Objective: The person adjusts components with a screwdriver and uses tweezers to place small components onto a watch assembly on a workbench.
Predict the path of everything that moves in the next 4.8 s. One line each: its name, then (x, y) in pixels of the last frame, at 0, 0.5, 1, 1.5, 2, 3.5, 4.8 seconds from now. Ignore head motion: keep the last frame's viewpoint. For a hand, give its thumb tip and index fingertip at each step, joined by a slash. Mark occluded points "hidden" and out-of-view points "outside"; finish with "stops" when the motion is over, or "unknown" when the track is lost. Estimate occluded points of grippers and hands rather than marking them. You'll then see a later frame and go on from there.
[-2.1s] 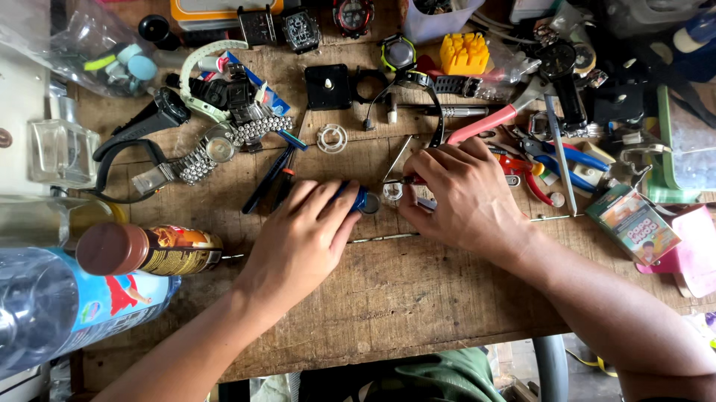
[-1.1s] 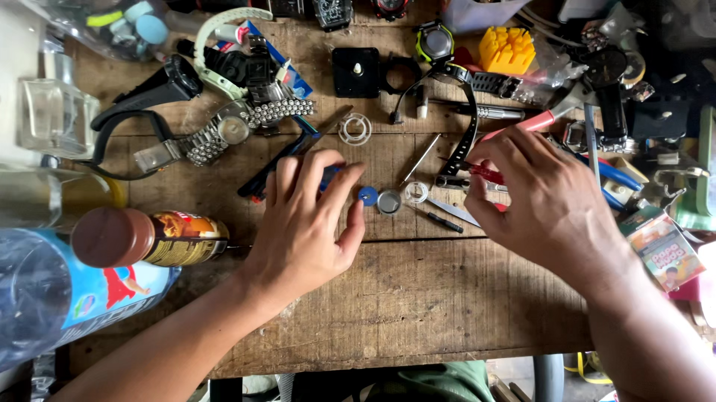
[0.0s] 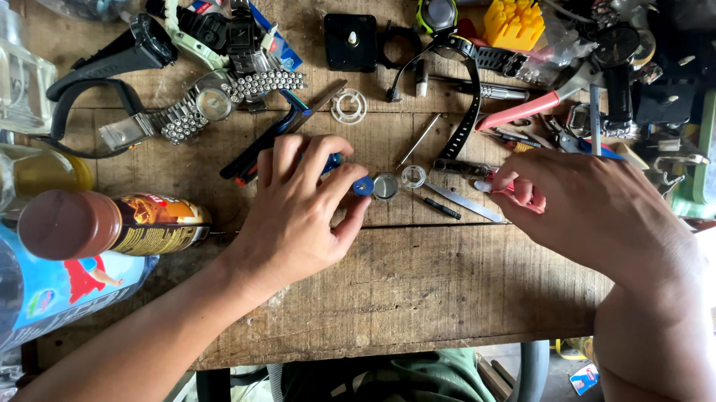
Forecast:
small blue watch dial: (362, 185) (362, 189) (367, 199) (373, 206) (371, 208) (383, 205) (377, 205)
small black screwdriver: (439, 207) (439, 207) (428, 208) (418, 214) (392, 214) hidden hidden
left hand: (365, 200)/(356, 179) (366, 203)/(351, 182) (374, 213)/(349, 192) (373, 217)/(354, 197) (371, 214)/(351, 206) (358, 224)/(363, 213) (370, 215)/(358, 213)
right hand: (505, 199)/(504, 194) (497, 205)/(504, 205) (434, 214)/(443, 201) (412, 216)/(419, 210) (398, 216)/(394, 210) (403, 218)/(388, 209) (397, 215)/(396, 207)

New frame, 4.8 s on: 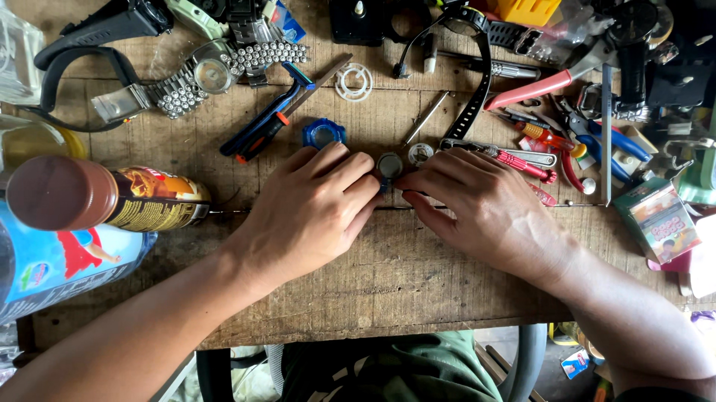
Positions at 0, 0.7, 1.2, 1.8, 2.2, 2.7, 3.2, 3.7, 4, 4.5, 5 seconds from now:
small blue watch dial: (381, 185) (385, 185) (387, 186) (386, 184) (383, 175) (383, 160) hidden hidden hidden (378, 163) (378, 163)
small black screwdriver: hidden hidden hidden (429, 177) (432, 169) (439, 168) (443, 169) (448, 154) (449, 157) hidden hidden
left hand: (376, 194)/(365, 192) (364, 194)/(362, 200) (363, 197)/(363, 199) (382, 190)/(375, 178) (381, 180)/(374, 169) (375, 166)/(378, 150) (389, 154)/(392, 144) (394, 157)/(395, 143) (391, 167)/(392, 144) (381, 166)/(390, 127) (364, 143)/(370, 111)
right hand: (405, 194)/(404, 186) (404, 195)/(400, 191) (405, 195)/(401, 191) (412, 180)/(414, 171) (416, 168)/(416, 159) (417, 163)/(416, 155) (421, 161)/(419, 151) (426, 147)/(426, 136) (430, 153)/(429, 145) (435, 178)/(438, 165) (375, 173)/(374, 146)

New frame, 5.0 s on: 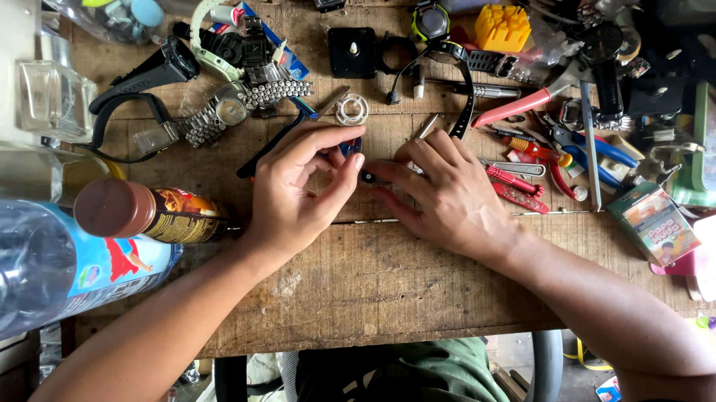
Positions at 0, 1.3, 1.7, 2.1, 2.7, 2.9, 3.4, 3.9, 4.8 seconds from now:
small black round watch movement: (367, 176) (410, 162) (397, 181) (390, 180) (384, 173) (383, 172) (382, 170) (379, 169) (377, 162)
left hand: (360, 162)/(363, 134) (388, 196)/(386, 157) (390, 206)/(402, 169) (379, 190)/(390, 173) (374, 181)/(386, 164) (373, 177)/(385, 162) (374, 179)/(386, 148) (374, 178)/(376, 166) (365, 172)/(367, 156)
right hand: (374, 188)/(371, 165) (410, 178)/(419, 149) (398, 192)/(405, 165) (431, 158)/(435, 153) (433, 161)/(439, 154) (431, 164)/(436, 157) (447, 154)/(449, 152) (423, 178)/(409, 176) (401, 202)/(405, 188)

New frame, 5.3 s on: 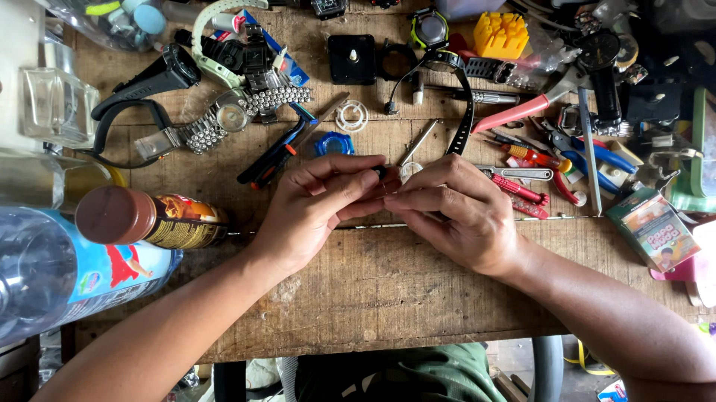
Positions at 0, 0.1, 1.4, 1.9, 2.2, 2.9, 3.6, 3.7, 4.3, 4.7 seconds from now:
small blue watch dial: (362, 189) (362, 189) (362, 189) (362, 189) (362, 189) (357, 188) (362, 186) (363, 184) (368, 170) (376, 174)
small black round watch movement: (380, 173) (380, 173) (381, 174) (383, 176) (403, 161) (391, 179) (386, 188) (384, 193) (397, 181) (396, 197)
left hand: (367, 183)/(383, 161) (367, 185)/(382, 163) (370, 190)/(377, 168) (373, 192)/(380, 171) (367, 182)/(367, 162) (357, 200)/(351, 181) (358, 198)/(349, 191) (356, 192)/(347, 192) (364, 183)/(365, 177) (371, 189)/(380, 185)
right hand: (392, 207)/(395, 200) (393, 207)/(395, 200) (398, 198)/(399, 191) (397, 196)/(400, 186) (425, 172)/(424, 165) (407, 187)/(407, 180) (402, 197)/(401, 191) (400, 202)/(399, 196) (411, 199)/(416, 190) (418, 195)/(414, 179)

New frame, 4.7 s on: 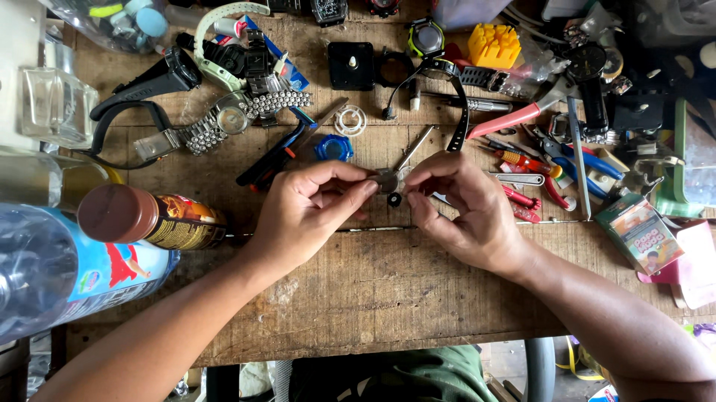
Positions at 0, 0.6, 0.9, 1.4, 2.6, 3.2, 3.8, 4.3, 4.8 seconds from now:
small blue watch dial: (375, 178) (382, 182) (384, 183) (387, 185) (393, 195) (390, 196) (387, 196) stops
left hand: (370, 192)/(378, 189) (375, 200)/(385, 191) (376, 202)/(385, 192) (377, 207)/(388, 193) (386, 217)/(397, 182) (384, 217)/(395, 189) (380, 212)/(394, 187) (377, 208)/(391, 182) (373, 205)/(387, 184)
right hand: (416, 198)/(411, 182) (406, 195)/(406, 182) (406, 190)/(411, 179) (397, 196)/(403, 177) (413, 205)/(403, 205) (405, 201)/(406, 188) (402, 203)/(404, 187) (402, 207)/(402, 190) (402, 204)/(402, 183)

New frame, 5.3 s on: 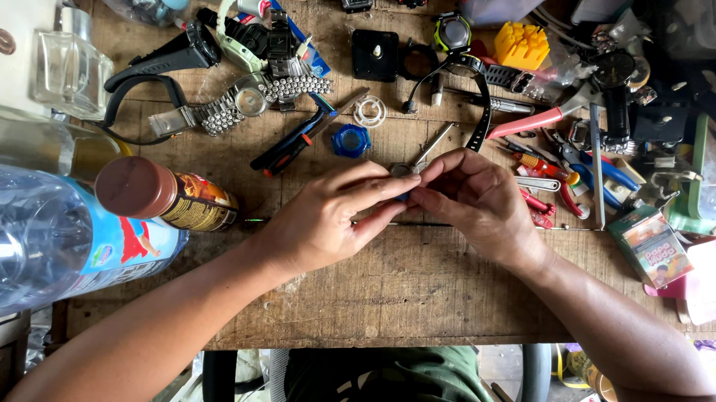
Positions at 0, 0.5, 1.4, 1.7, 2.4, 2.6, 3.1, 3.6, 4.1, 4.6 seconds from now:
small blue watch dial: (403, 195) (400, 191) (377, 189) (373, 186) (370, 186) (370, 185) (370, 183) (376, 183) stops
silver tweezers: (464, 200) (464, 200) (464, 200) (464, 200) (464, 200) (464, 200) (464, 200) (464, 200) (473, 191) (487, 173)
left hand: (400, 206)/(415, 185) (401, 202)/(411, 185) (371, 202)/(377, 193) (369, 201)/(370, 187) (376, 204)/(375, 169) (380, 198)/(377, 167) (373, 198)/(373, 174) (389, 186)/(389, 168) (378, 174)/(381, 166) (368, 175)/(366, 169)
right hand: (413, 204)/(419, 184) (415, 201)/(422, 182) (419, 186)/(417, 179) (423, 179)/(421, 173) (425, 176)/(424, 173) (427, 175)/(426, 171) (473, 144)/(472, 144) (474, 195)/(478, 193) (485, 202)/(486, 194) (488, 181)/(483, 158)

